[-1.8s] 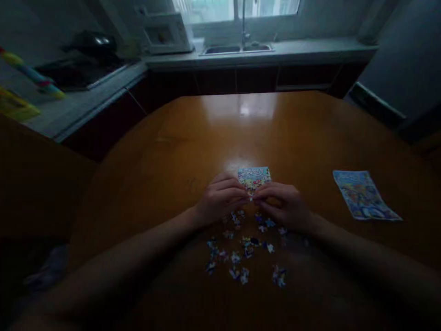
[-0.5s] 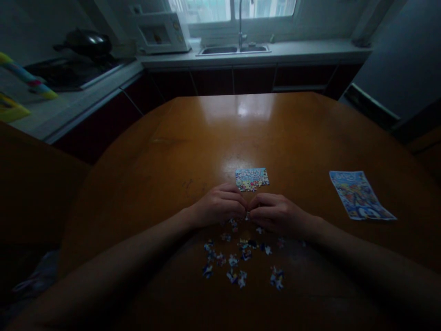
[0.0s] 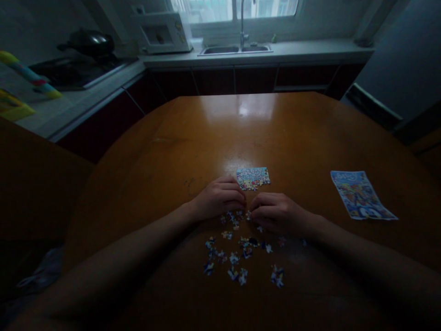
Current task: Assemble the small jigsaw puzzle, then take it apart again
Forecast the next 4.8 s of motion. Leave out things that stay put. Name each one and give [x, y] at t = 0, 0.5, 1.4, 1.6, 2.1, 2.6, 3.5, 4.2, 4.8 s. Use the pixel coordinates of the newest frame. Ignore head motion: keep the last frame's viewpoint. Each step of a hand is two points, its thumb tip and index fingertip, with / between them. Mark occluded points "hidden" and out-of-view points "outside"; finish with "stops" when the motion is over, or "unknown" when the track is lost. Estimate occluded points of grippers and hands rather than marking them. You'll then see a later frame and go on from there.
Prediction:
small pale jigsaw piece: [248, 217] [249, 226] stops
small multicoloured jigsaw piece: [243, 205] [244, 192] [241, 188] [240, 187] [240, 188] [240, 189] [240, 189] hidden hidden
small white and orange jigsaw piece: [235, 222] [235, 222] [235, 222] [235, 222] [235, 222] [235, 223] [235, 223] [244, 192] [244, 189]
left hand: [246, 208]/[244, 207] [241, 193]/[246, 194] [237, 188]/[244, 191] [235, 185]/[240, 187] [236, 189]/[241, 190] [226, 235]/[226, 235] [227, 230]/[233, 239] [243, 195]/[239, 195] [242, 189]/[242, 189]
right hand: [255, 221]/[252, 223] [255, 227]/[255, 233] [276, 170]/[275, 176] [284, 163]/[279, 165] [281, 166]/[277, 165] [281, 167]/[275, 167] [281, 167]/[275, 167] [271, 175]/[267, 174] [263, 188]/[261, 191]

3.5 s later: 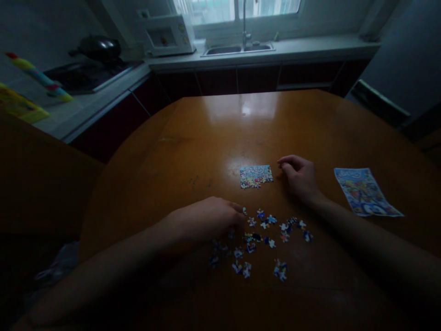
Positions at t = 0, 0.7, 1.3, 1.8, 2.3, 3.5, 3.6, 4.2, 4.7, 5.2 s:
small white and orange jigsaw piece: [239, 219] [247, 189] [247, 186] [256, 185] stops
left hand: [231, 225]/[237, 234] [247, 191]/[243, 192] [245, 186]/[246, 186] [248, 197]/[257, 187] [247, 195]/[258, 186] [247, 194]/[258, 186] [247, 195]/[258, 186] [246, 194]/[259, 185] [246, 194]/[260, 186] [242, 186]/[253, 176]
right hand: [284, 165]/[278, 165] [273, 172]/[270, 172] [266, 184]/[264, 188] [267, 186]/[264, 191] [267, 185]/[262, 190] [274, 176]/[268, 181] [272, 179]/[267, 184] [278, 171]/[268, 175] [266, 185]/[258, 188] [274, 173]/[266, 179]

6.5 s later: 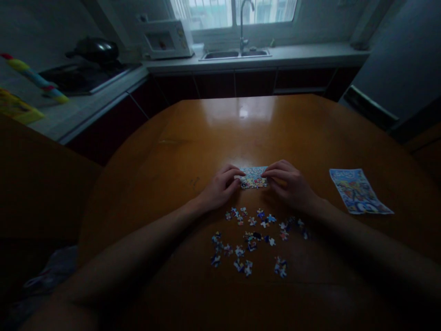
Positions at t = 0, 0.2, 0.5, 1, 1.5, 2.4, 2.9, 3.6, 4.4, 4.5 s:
small dark blue jigsaw piece: [219, 247] [219, 247] [222, 246] [244, 212] [268, 178] [274, 176] [272, 177] [268, 183] stops
left hand: [241, 179]/[246, 177] [241, 178]/[247, 177] [242, 177]/[248, 177] [242, 177]/[248, 178] [242, 179]/[247, 179] [240, 182]/[245, 179] [240, 182]/[246, 180] [246, 194]/[258, 187] stops
right hand: [269, 180]/[261, 181] [240, 220]/[238, 224] [224, 245]/[226, 247] [226, 246]/[223, 248] [267, 181]/[265, 176] [276, 178]/[275, 175] [275, 180]/[271, 177] [273, 185]/[269, 184] [276, 184]/[269, 187] [277, 184]/[270, 187]

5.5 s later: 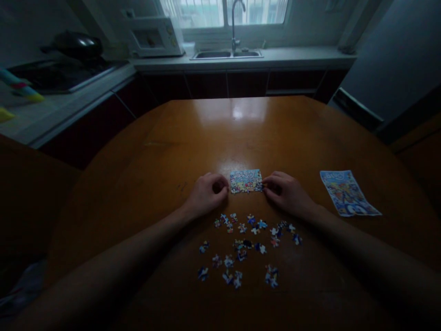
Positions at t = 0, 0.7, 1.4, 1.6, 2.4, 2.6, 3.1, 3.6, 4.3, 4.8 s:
small pink and blue jigsaw piece: [234, 217] [234, 217] [234, 217] [234, 217] [235, 217] [235, 218] [237, 204] [237, 194] stops
left hand: [225, 190]/[227, 190] [231, 193]/[229, 193] [233, 192]/[229, 193] [233, 192]/[229, 193] [236, 217]/[238, 217] [235, 218]/[236, 217] [234, 203]/[233, 203] [236, 195]/[234, 195] stops

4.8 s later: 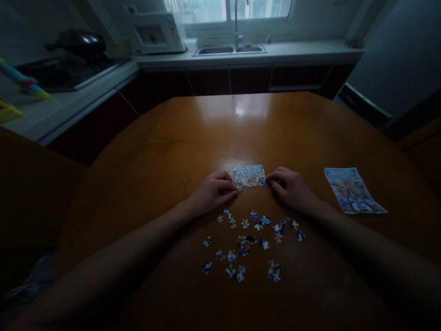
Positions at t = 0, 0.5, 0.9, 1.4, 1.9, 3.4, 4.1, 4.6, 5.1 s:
left hand: [238, 193]/[238, 194] [239, 194]/[242, 193] [232, 190]/[240, 191] [230, 188]/[241, 191] [226, 186]/[235, 190] [227, 187]/[239, 190] [233, 186]/[232, 189] stops

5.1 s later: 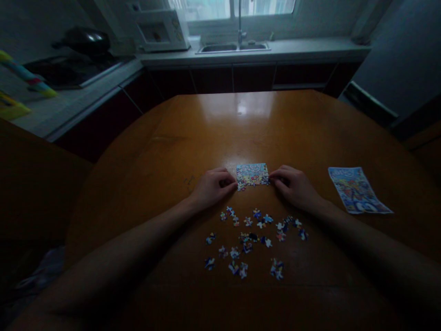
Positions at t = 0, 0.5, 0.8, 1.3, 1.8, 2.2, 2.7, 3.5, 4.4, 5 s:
left hand: [237, 184]/[234, 187] [233, 185]/[239, 187] [233, 184]/[238, 187] [233, 184]/[238, 186] [233, 184]/[238, 187] [234, 184]/[238, 186] [237, 188]/[242, 190] stops
right hand: [274, 180]/[269, 181] [274, 180]/[269, 181] [274, 180]/[269, 181] [273, 179]/[269, 181] [273, 180]/[269, 181] [273, 180]/[269, 181] [273, 179]/[269, 182] [277, 201]/[276, 205] [278, 173]/[276, 180] [277, 173]/[276, 181]

